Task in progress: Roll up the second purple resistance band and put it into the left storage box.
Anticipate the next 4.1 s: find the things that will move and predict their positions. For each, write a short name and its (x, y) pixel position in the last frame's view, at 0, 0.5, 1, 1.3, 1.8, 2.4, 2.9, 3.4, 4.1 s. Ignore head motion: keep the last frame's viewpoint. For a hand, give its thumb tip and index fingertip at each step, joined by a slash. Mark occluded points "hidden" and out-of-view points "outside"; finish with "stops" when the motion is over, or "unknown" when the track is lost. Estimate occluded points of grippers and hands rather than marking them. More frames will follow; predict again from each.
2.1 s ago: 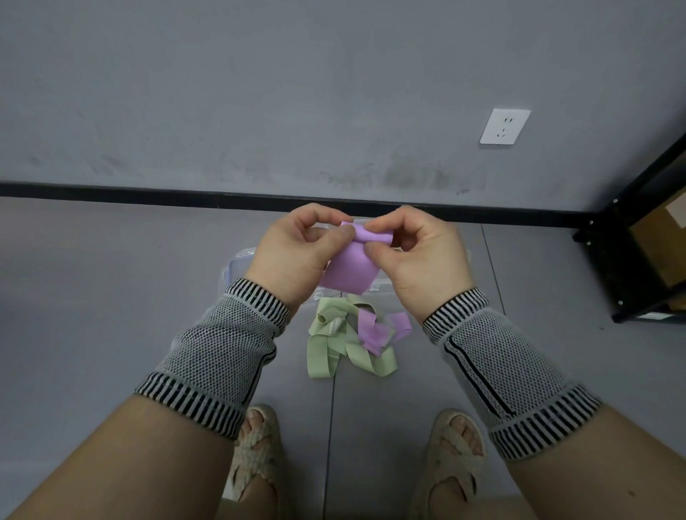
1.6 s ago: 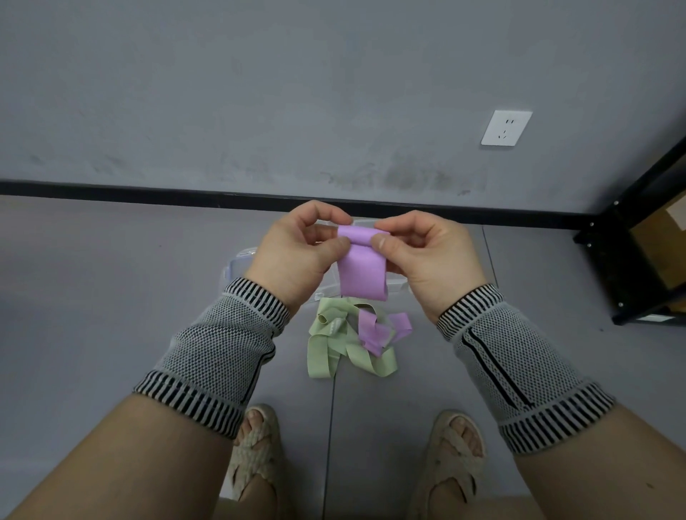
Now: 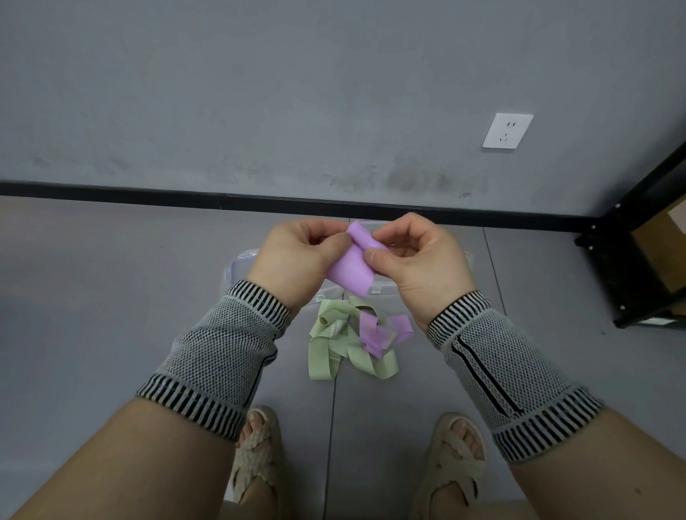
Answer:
purple resistance band: (355, 259) (355, 260) (362, 239) (362, 237) (359, 242) (342, 265) (350, 267) (358, 265) (353, 260)
left hand: (347, 236)/(360, 231) (364, 236)/(362, 229) (339, 243)/(337, 225) (339, 240)/(334, 216) (351, 244)/(347, 221) (352, 253)/(344, 230) (342, 260)/(341, 227) (351, 254)/(349, 228) (354, 253)/(349, 224)
right hand: (364, 254)/(374, 241) (365, 250)/(363, 233) (391, 234)/(386, 224) (390, 233)/(388, 220) (362, 246)/(388, 237) (344, 294)/(345, 220) (347, 295)/(353, 243) (356, 292)/(355, 244) (349, 284)/(350, 226)

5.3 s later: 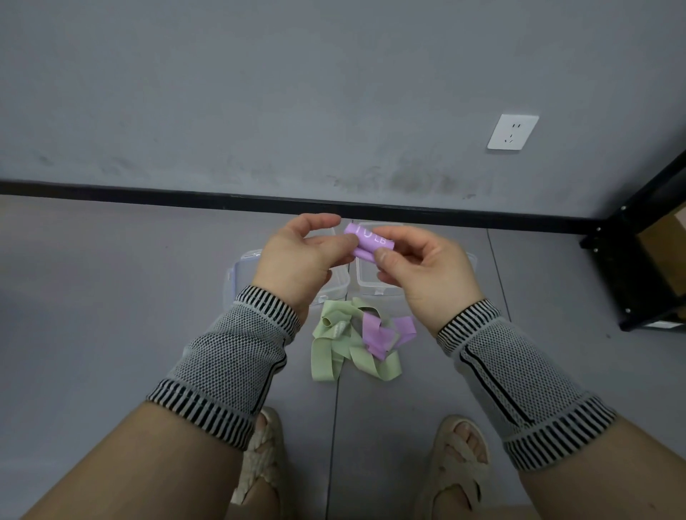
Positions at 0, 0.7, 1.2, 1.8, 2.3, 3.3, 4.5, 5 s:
purple resistance band: (369, 241) (372, 242) (363, 236) (342, 225) (310, 234) (299, 251) stops
left hand: (354, 233)/(344, 220) (354, 241)/(355, 232) (343, 236)/(341, 229) (322, 222)/(324, 214) (300, 232)/(301, 229) (290, 257)/(283, 247) stops
right hand: (375, 250)/(368, 230) (384, 241)/(388, 226) (380, 238)/(382, 229) (356, 222)/(358, 218) (319, 234)/(319, 233) (302, 251)/(303, 252) stops

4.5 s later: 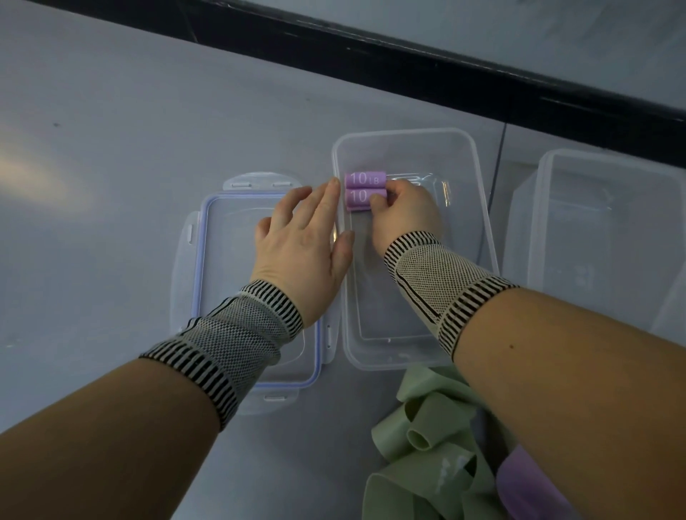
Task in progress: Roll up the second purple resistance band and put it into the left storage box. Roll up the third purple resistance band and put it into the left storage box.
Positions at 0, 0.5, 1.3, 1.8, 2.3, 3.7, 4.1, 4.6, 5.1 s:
purple resistance band: (531, 490) (531, 490) (531, 490) (531, 490) (531, 490) outside hidden hidden hidden
left hand: (350, 227)/(331, 181) (349, 227)/(330, 181) (348, 227)/(327, 178) (417, 299)/(387, 219) outside/(508, 445) outside unknown
right hand: (376, 189)/(378, 184) (374, 192)/(377, 183) (372, 194)/(384, 171) (419, 252)/(437, 199) outside/(619, 452) unknown

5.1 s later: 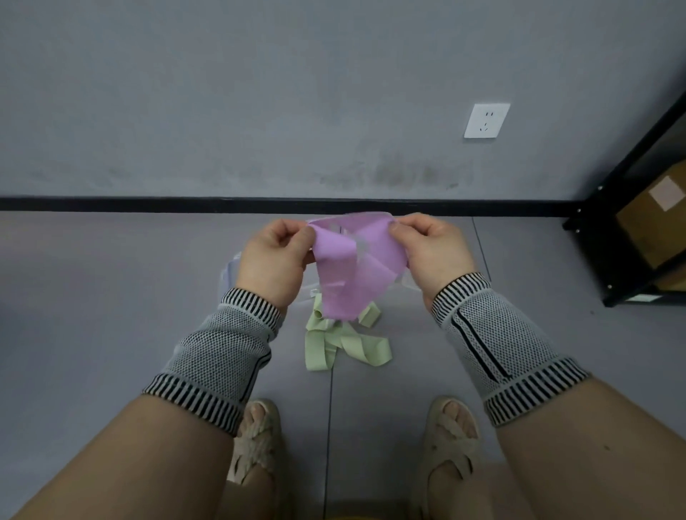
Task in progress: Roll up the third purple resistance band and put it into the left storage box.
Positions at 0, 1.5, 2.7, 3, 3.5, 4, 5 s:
purple resistance band: (356, 263) (356, 273) (346, 277) (348, 276) (341, 277) (350, 277) (338, 268)
left hand: (308, 230)/(315, 235) (347, 252)/(340, 236) (335, 246)/(338, 229) (333, 240)/(336, 229) (331, 233)/(335, 233) (334, 232)/(338, 230) (333, 224)/(339, 230)
right hand: (387, 225)/(379, 234) (361, 219)/(369, 204) (350, 248)/(350, 236) (351, 237)/(351, 234) (353, 237)/(348, 232) (361, 229)/(350, 226) (349, 229)/(349, 210)

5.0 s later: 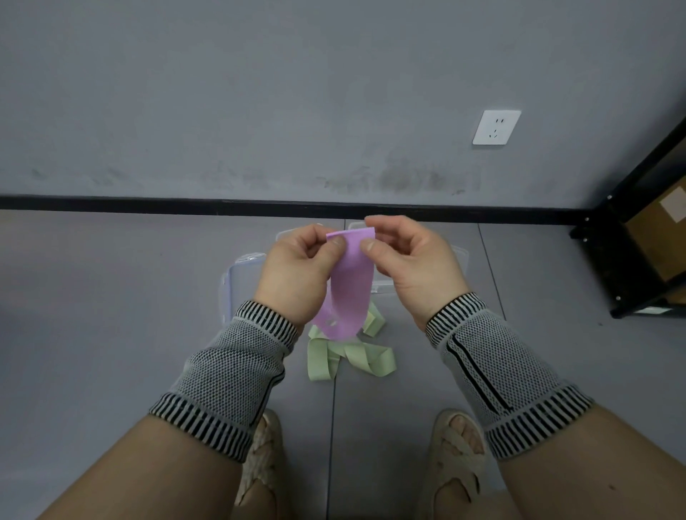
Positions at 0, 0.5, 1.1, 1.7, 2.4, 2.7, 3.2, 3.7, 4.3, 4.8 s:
purple resistance band: (349, 283) (357, 299) (348, 297) (341, 301) (346, 290) (348, 297) (350, 296) (351, 302) (345, 297) (350, 294)
left hand: (346, 238)/(352, 245) (347, 244)/(360, 245) (343, 245)/(352, 250) (343, 244)/(347, 257) (347, 237)/(355, 254) (351, 238)/(359, 253) (350, 241)/(358, 260) (351, 243)/(357, 256) (339, 236)/(350, 245) (341, 252)/(354, 248)
right hand: (362, 244)/(362, 224) (360, 241)/(360, 241) (352, 245)/(351, 241) (353, 252)/(338, 247) (351, 237)/(352, 237) (353, 231)/(354, 247) (351, 251)/(356, 249) (348, 249)/(355, 246) (351, 243)/(356, 244) (356, 255)/(361, 245)

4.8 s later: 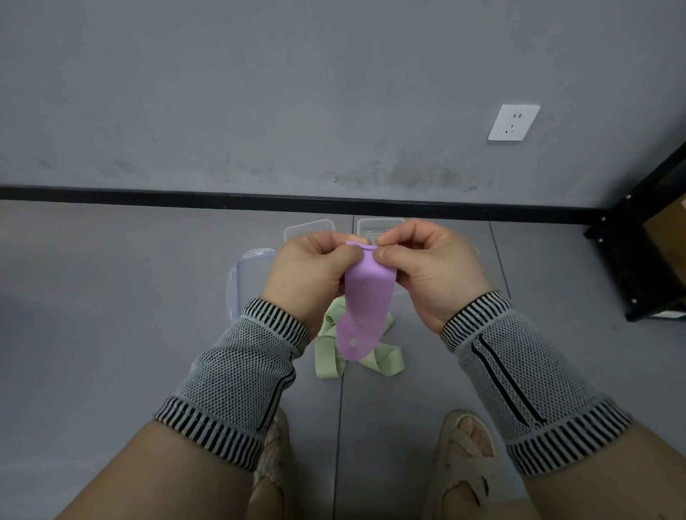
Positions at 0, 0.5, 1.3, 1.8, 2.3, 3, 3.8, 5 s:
purple resistance band: (367, 297) (368, 298) (371, 305) (380, 285) (380, 274) (386, 278) (383, 278) (373, 289)
left hand: (358, 254)/(372, 250) (365, 248)/(368, 244) (369, 248)/(365, 244) (353, 240)/(364, 232) (363, 253)/(365, 249) (367, 249)/(368, 253) (361, 252)/(360, 253) (357, 239)/(369, 233)
right hand: (373, 257)/(380, 247) (369, 252)/(373, 231) (369, 248)/(376, 241) (382, 236)/(389, 236) (394, 228)/(399, 227) (396, 225)/(401, 223) (395, 222)/(401, 222) (377, 245)/(382, 234)

